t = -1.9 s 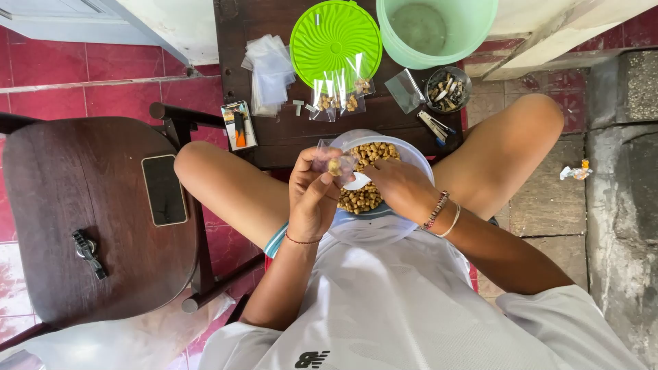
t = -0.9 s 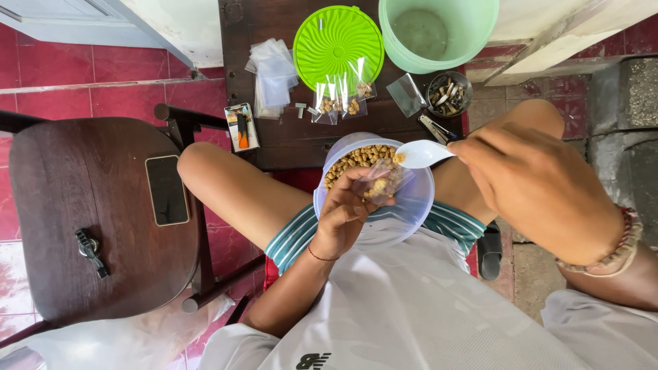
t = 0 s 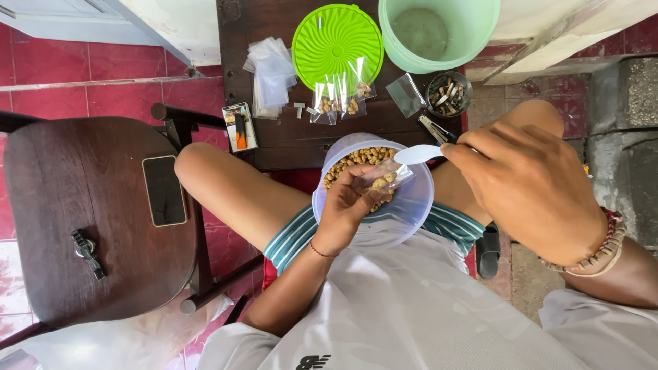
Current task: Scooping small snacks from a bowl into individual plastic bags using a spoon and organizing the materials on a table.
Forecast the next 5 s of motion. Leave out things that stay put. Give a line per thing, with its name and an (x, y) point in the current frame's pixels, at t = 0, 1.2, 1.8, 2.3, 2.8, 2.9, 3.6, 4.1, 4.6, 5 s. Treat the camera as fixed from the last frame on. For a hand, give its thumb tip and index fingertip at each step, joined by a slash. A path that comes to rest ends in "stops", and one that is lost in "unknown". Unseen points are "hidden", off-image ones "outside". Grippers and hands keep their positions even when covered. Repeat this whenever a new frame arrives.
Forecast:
white plastic spoon: (426, 153) (381, 189) (372, 170) (365, 166) (367, 172) (366, 173) (367, 178) (367, 169) stops
small clear plastic bag: (383, 179) (344, 165) (334, 159) stops
left hand: (379, 192)/(377, 172) (327, 197)/(336, 148) (314, 192)/(321, 146) stops
right hand: (477, 154)/(455, 154) (410, 199)/(396, 195) (391, 182)/(387, 179) (377, 177)/(379, 174) (379, 185)/(382, 180) (377, 189)/(379, 182) (381, 189)/(379, 184) (384, 181)/(379, 174) stops

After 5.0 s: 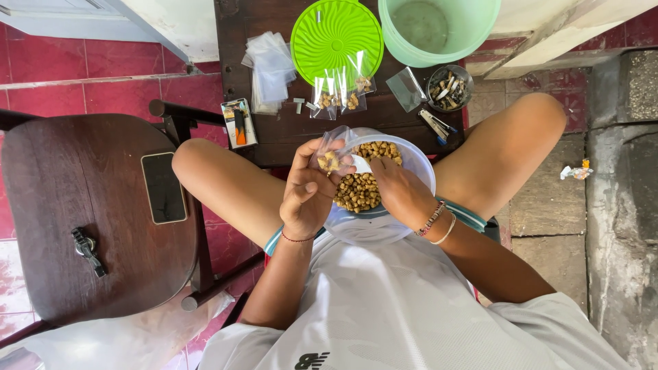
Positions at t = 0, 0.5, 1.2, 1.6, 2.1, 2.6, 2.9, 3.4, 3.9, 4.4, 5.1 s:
white plastic spoon: (365, 165) (363, 166) (372, 182) (439, 161) (416, 162) (443, 149) (401, 193) (389, 196) stops
small clear plastic bag: (333, 155) (334, 155) (329, 154) (360, 172) (377, 182) (351, 184) (306, 145) (326, 147) (360, 176) (370, 188) (370, 191)
left hand: (314, 188)/(321, 141) (315, 188)/(323, 141) (312, 191)/(314, 140) (345, 204)/(349, 162) (365, 208)/(369, 167) (355, 194)/(344, 165) (313, 156)/(299, 138) (327, 149)/(327, 138) (358, 174)/(359, 168) (370, 187)/(370, 182) (376, 186)/(371, 188)
right hand: (386, 180)/(377, 172) (383, 179)/(375, 170) (399, 193)/(393, 186) (482, 177)/(474, 172) (461, 170)/(457, 176) (476, 167)/(478, 158) (432, 199)/(424, 194) (417, 201)/(412, 197) (416, 203)/(414, 200) stops

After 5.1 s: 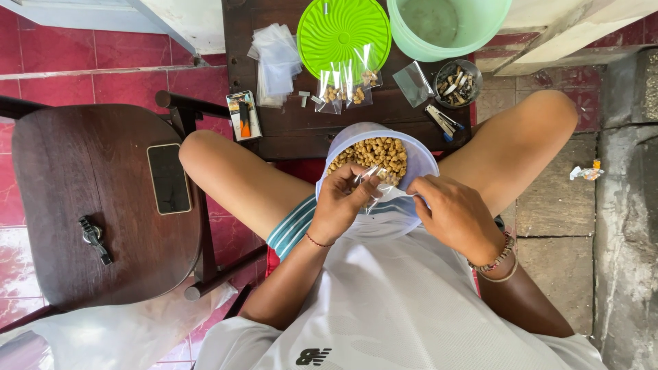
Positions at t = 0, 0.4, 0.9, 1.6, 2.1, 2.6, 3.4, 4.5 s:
white plastic spoon: (395, 192) (395, 193) (395, 194) (395, 194) (393, 193) (391, 195) (391, 190) (372, 180)
small clear plastic bag: (372, 185) (375, 183) (374, 185) (377, 180) (370, 173) (287, 104) (339, 102) (339, 102)
left hand: (378, 179)/(373, 182) (382, 183)/(378, 170) (384, 184)/(379, 174) (382, 177)/(377, 167) (363, 176)/(367, 151) (280, 97)/(289, 94) (266, 63)/(263, 52) (252, 54)/(257, 49)
right hand: (420, 199)/(416, 197) (419, 200)/(415, 197) (420, 200)/(415, 196) (420, 200)/(416, 196) (419, 198)/(415, 196) (419, 199)/(413, 197) (422, 201)/(416, 201) (398, 192)/(384, 188)

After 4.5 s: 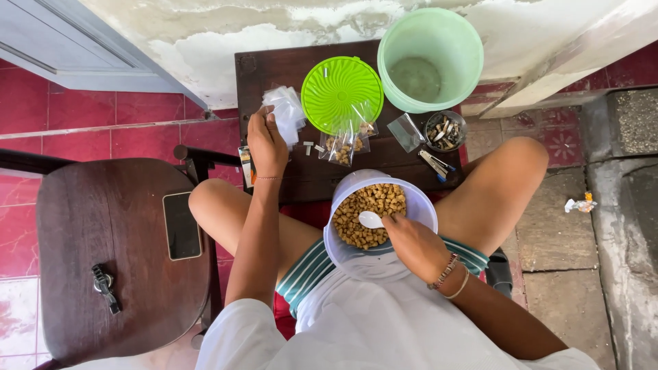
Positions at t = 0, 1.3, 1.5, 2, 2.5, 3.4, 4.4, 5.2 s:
white plastic spoon: (375, 221) (370, 201) (372, 201) (369, 198) (368, 203) (364, 205) (367, 208) (368, 202)
small clear plastic bag: (273, 116) (293, 153) (300, 152) (308, 152) (303, 164) (310, 189) (308, 169) (291, 160)
left hand: (266, 115)/(270, 111) (273, 153)/(267, 139) (282, 154)/(277, 139) (296, 146)/(282, 137) (290, 162)/(275, 154) (296, 191)/(285, 181) (291, 166)/(282, 162) (277, 163)/(268, 151)
right hand: (400, 232)/(387, 227) (392, 219)/(384, 211) (395, 219)/(385, 210) (392, 217)/(382, 208) (390, 219)/(379, 209) (388, 218)/(377, 209) (389, 221)/(379, 214) (392, 216)/(381, 208)

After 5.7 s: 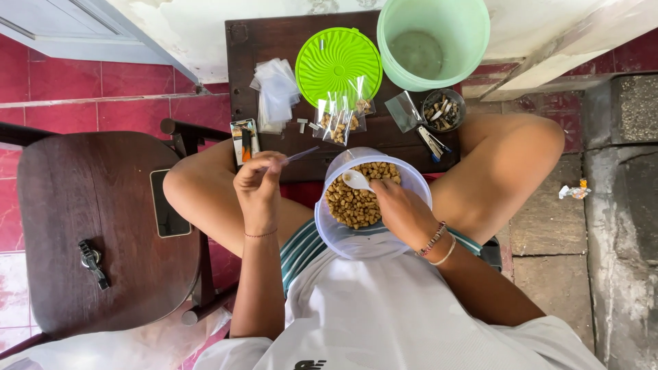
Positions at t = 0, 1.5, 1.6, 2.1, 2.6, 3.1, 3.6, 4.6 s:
white plastic spoon: (361, 182) (411, 183) (408, 180) (402, 179) (392, 170) (385, 201) (356, 188) (408, 196)
small clear plastic bag: (296, 157) (365, 195) (367, 196) (370, 196) (371, 193) (332, 182) (332, 182) (338, 195)
left hand: (281, 164)/(277, 164) (375, 204)/(361, 181) (379, 208)/(365, 185) (383, 206)/(371, 181) (374, 203)/(372, 181) (335, 182)/(330, 162) (349, 186)/(332, 159) (355, 206)/(338, 177)
right hand: (388, 201)/(375, 190) (453, 186)/(430, 180) (451, 180)/(430, 178) (448, 185)/(421, 182) (448, 177)/(415, 173) (420, 210)/(406, 208) (377, 194)/(361, 188) (452, 206)/(426, 195)

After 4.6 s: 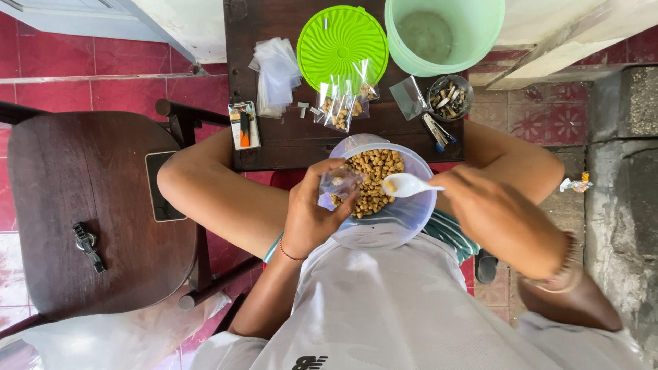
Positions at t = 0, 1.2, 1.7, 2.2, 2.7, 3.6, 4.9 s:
white plastic spoon: (413, 186) (401, 174) (398, 177) (436, 156) (360, 181) (363, 168) (361, 171)
small clear plastic bag: (340, 183) (374, 189) (372, 192) (343, 175) (336, 150) stops
left hand: (357, 195)/(341, 164) (383, 203)/(376, 170) (384, 201)/(381, 175) (357, 182)/(346, 161) (347, 145)/(335, 130) stops
right hand: (459, 197)/(432, 185) (456, 188)/(426, 176) (452, 189)/(423, 177) (494, 176)/(465, 160) (383, 187)/(370, 175) (383, 177)/(372, 169) (378, 179)/(371, 172)

